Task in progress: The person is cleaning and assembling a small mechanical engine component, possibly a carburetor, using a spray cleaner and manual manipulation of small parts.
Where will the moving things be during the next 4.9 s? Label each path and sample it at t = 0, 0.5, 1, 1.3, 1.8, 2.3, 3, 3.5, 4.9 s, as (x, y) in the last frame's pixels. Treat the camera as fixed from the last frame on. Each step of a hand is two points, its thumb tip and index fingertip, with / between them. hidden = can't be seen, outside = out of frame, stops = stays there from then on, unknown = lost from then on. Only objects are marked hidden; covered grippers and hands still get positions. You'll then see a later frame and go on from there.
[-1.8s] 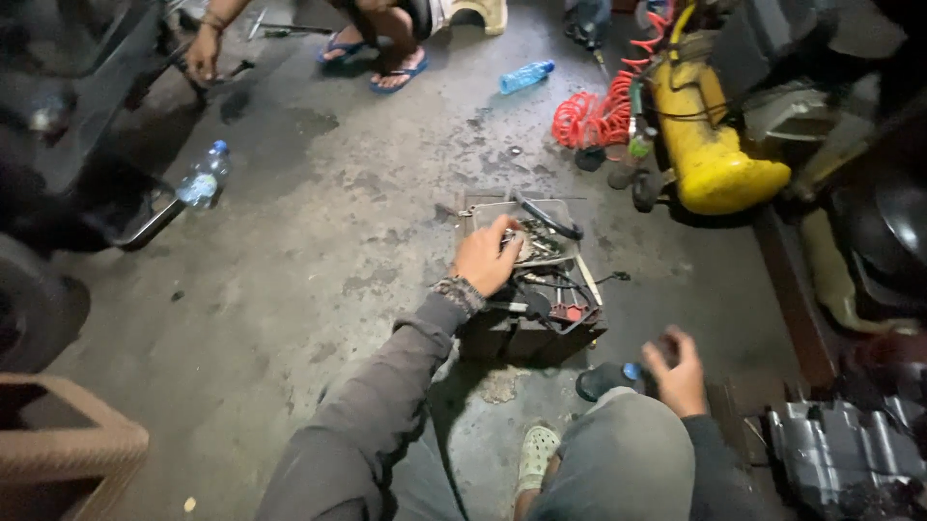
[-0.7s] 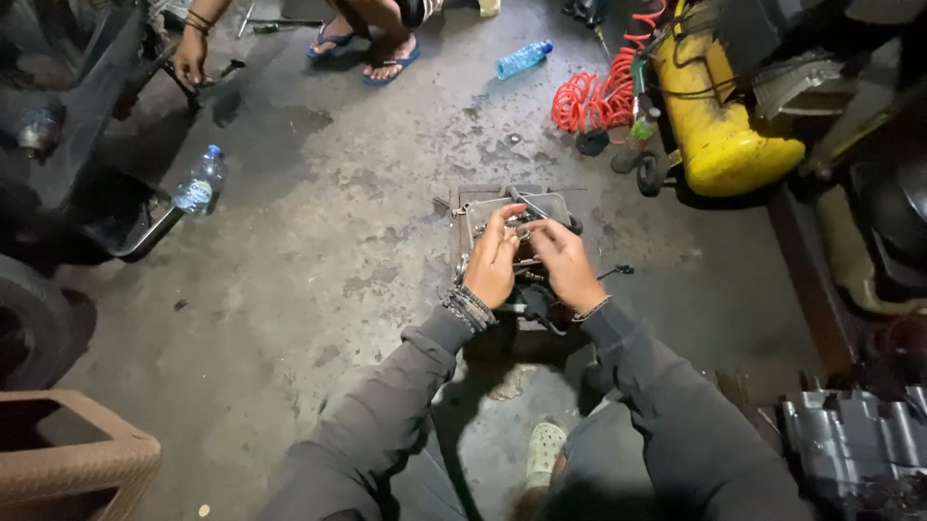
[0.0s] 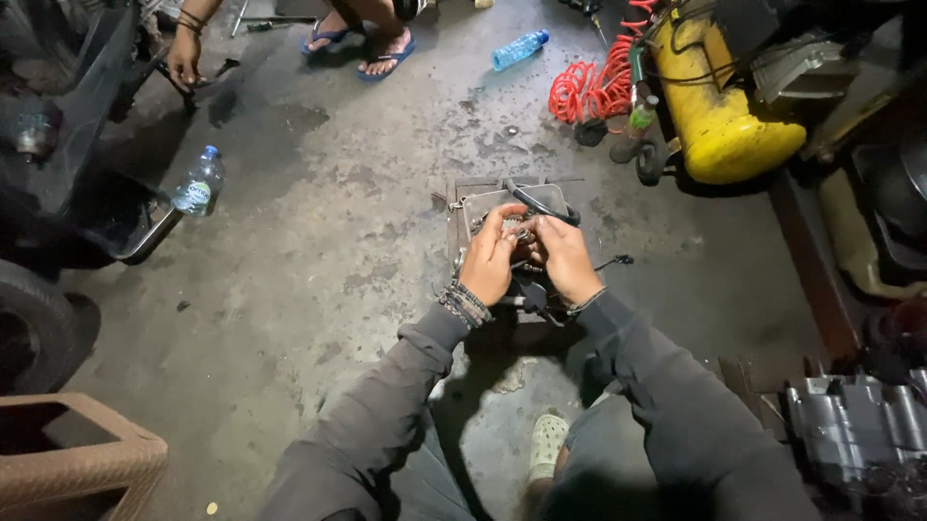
small metal engine part: (520, 232) (511, 228) (516, 233) (510, 232) (514, 236) (513, 236) (512, 237) (503, 230) (486, 223)
left hand: (510, 238)/(525, 206) (507, 235)/(523, 203) (506, 235)/(527, 208) (501, 235)/(521, 208) (505, 240)/(525, 214) (507, 242)/(532, 215) (506, 239)/(520, 211) (499, 236)/(509, 201) (483, 227)/(501, 190)
right hand: (538, 219)/(517, 224) (513, 234)/(512, 223) (550, 215)/(528, 216) (550, 212)/(522, 222) (536, 221)/(518, 231) (520, 244)/(515, 241) (524, 234)/(503, 229) (518, 240)/(504, 209) (509, 259)/(517, 191)

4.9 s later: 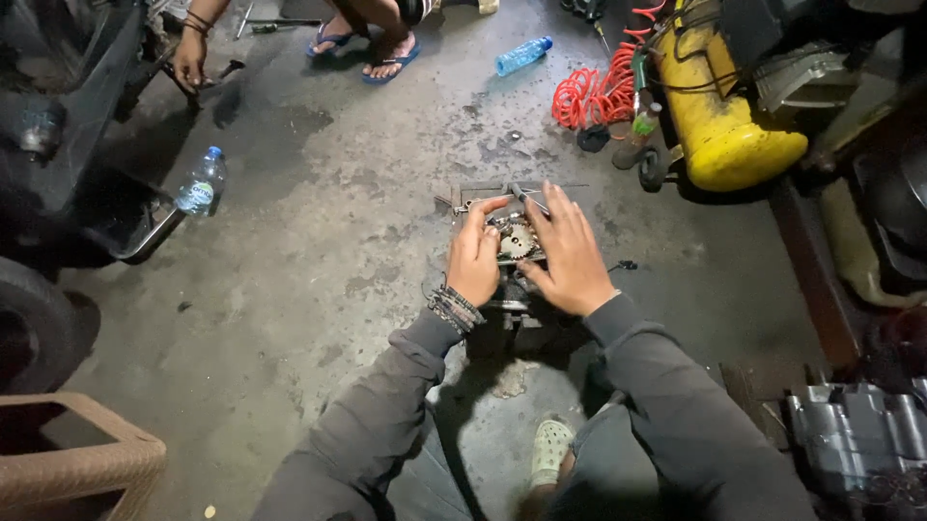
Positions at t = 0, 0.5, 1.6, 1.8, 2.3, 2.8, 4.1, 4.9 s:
right hand: (515, 267)/(525, 199) (499, 282)/(504, 222) (499, 283)/(494, 229) (507, 277)/(512, 212) (519, 263)/(525, 207) (515, 267)/(517, 217) (515, 263)/(523, 205) (514, 258)/(516, 214)

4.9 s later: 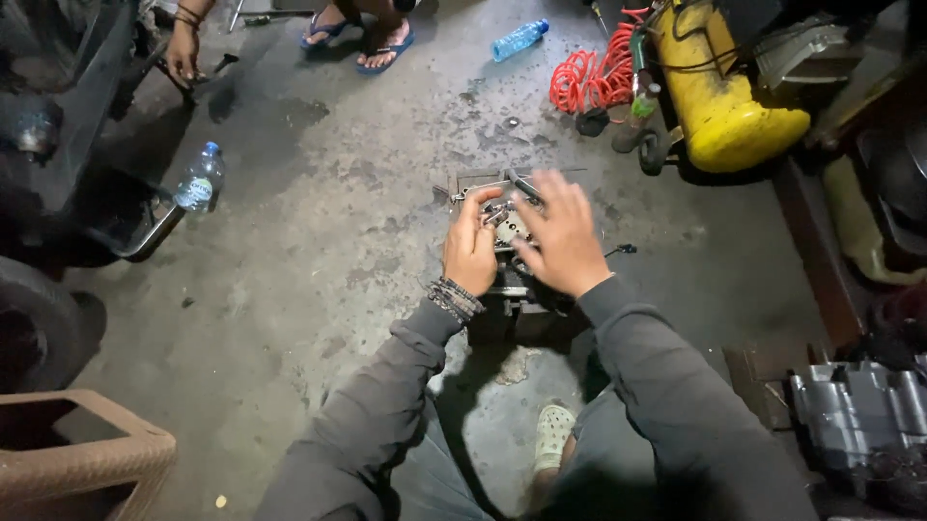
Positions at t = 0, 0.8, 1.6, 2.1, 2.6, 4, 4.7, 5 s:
small metal engine part: (492, 216) (510, 222) (517, 228) (512, 222) (511, 225) (481, 215) (488, 218) (479, 214)
left hand: (487, 230)/(501, 191) (501, 237)/(518, 195) (506, 246)/(529, 201) (501, 240)/(521, 199) (503, 240)/(523, 195) (478, 227)/(494, 188) (484, 230)/(502, 193) (474, 226)/(491, 190)
right hand: (511, 241)/(511, 196) (517, 232)/(518, 215) (548, 209)/(526, 224) (551, 205)/(531, 209) (540, 214)/(520, 213) (527, 234)/(532, 181) (505, 257)/(489, 210) (522, 253)/(527, 190)

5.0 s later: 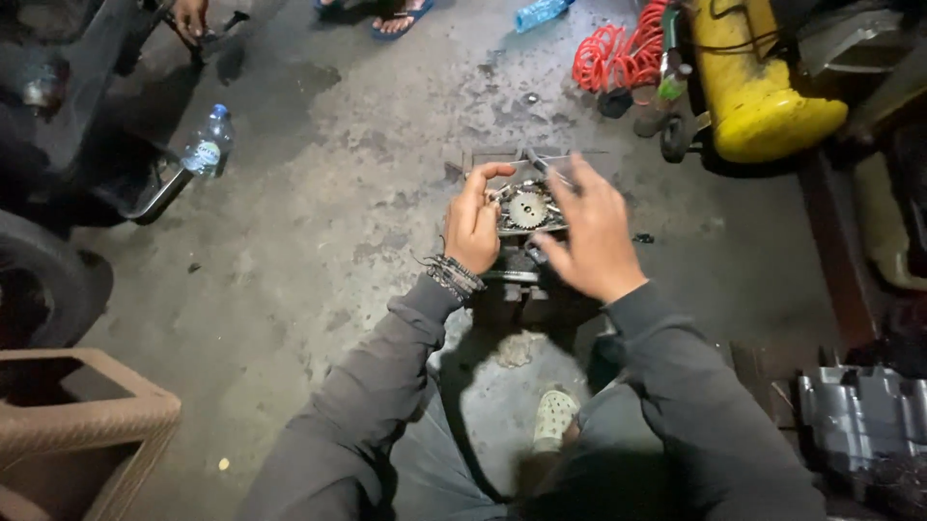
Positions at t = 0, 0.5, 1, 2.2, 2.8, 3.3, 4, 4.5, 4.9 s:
left hand: (489, 208)/(510, 170) (487, 208)/(510, 166) (497, 214)/(524, 164) (501, 210)/(528, 162) (491, 211)/(514, 167) (492, 210)/(514, 172) (507, 210)/(527, 166) (503, 207)/(522, 161) (500, 205)/(523, 159)
right hand: (536, 238)/(547, 172) (533, 234)/(542, 170) (538, 226)/(549, 169) (515, 231)/(514, 189) (552, 211)/(559, 165) (531, 215)/(542, 163) (522, 229)/(524, 178) (522, 236)/(519, 185) (517, 235)/(512, 188)

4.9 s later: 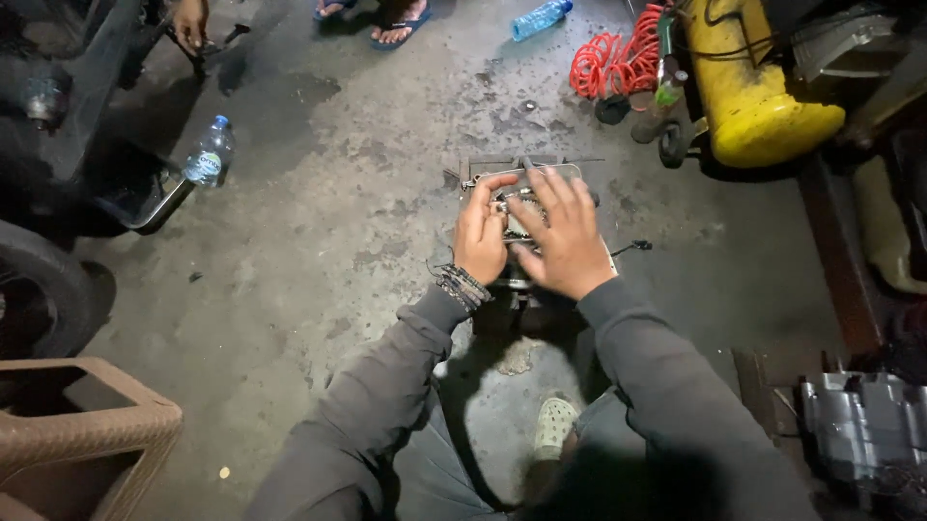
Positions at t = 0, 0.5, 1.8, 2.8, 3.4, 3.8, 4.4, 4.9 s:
small metal engine part: (498, 205) (501, 207) (496, 208) (518, 215) (500, 205) stops
left hand: (496, 215)/(518, 169) (496, 220)/(514, 175) (487, 220)/(508, 178) (507, 229)/(527, 188) (486, 216)/(500, 167) (492, 223)/(511, 175) (485, 222)/(505, 180) (491, 221)/(513, 177)
right hand: (514, 244)/(508, 198) (543, 232)/(547, 188) (533, 232)/(536, 193) (525, 227)/(523, 212) (519, 241)/(518, 191) (547, 229)/(553, 173) (522, 246)/(522, 197) (533, 239)/(533, 184)

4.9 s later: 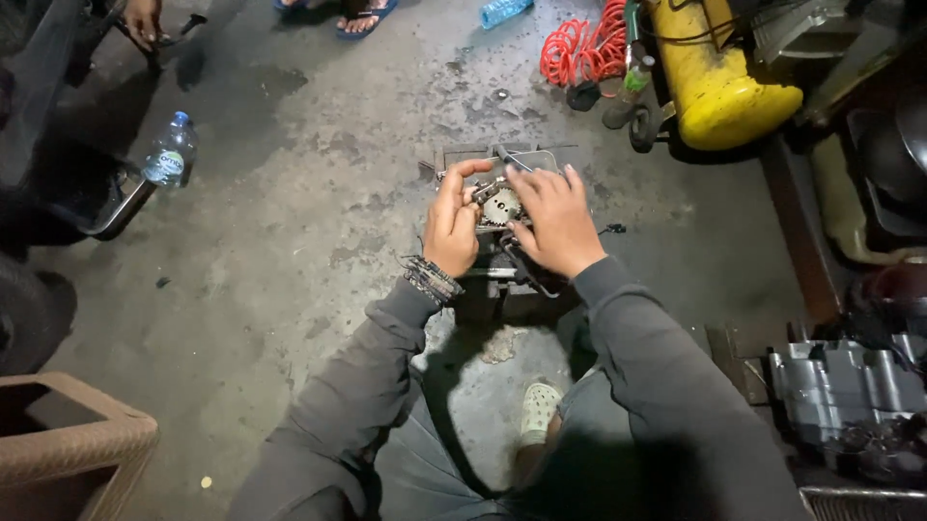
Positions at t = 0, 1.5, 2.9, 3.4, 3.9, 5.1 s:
small metal engine part: (478, 194) (492, 194) (500, 202) (467, 183) (447, 169) (515, 213)
left hand: (467, 208)/(487, 161) (481, 212)/(497, 160) (488, 214)/(510, 176) (468, 176)/(478, 140) (430, 173)/(437, 143) (512, 226)/(527, 185)
right hand: (510, 224)/(508, 169) (510, 202)/(512, 181) (512, 214)/(512, 177) (510, 216)/(513, 210) (491, 229)/(480, 213) (555, 179)/(530, 148)

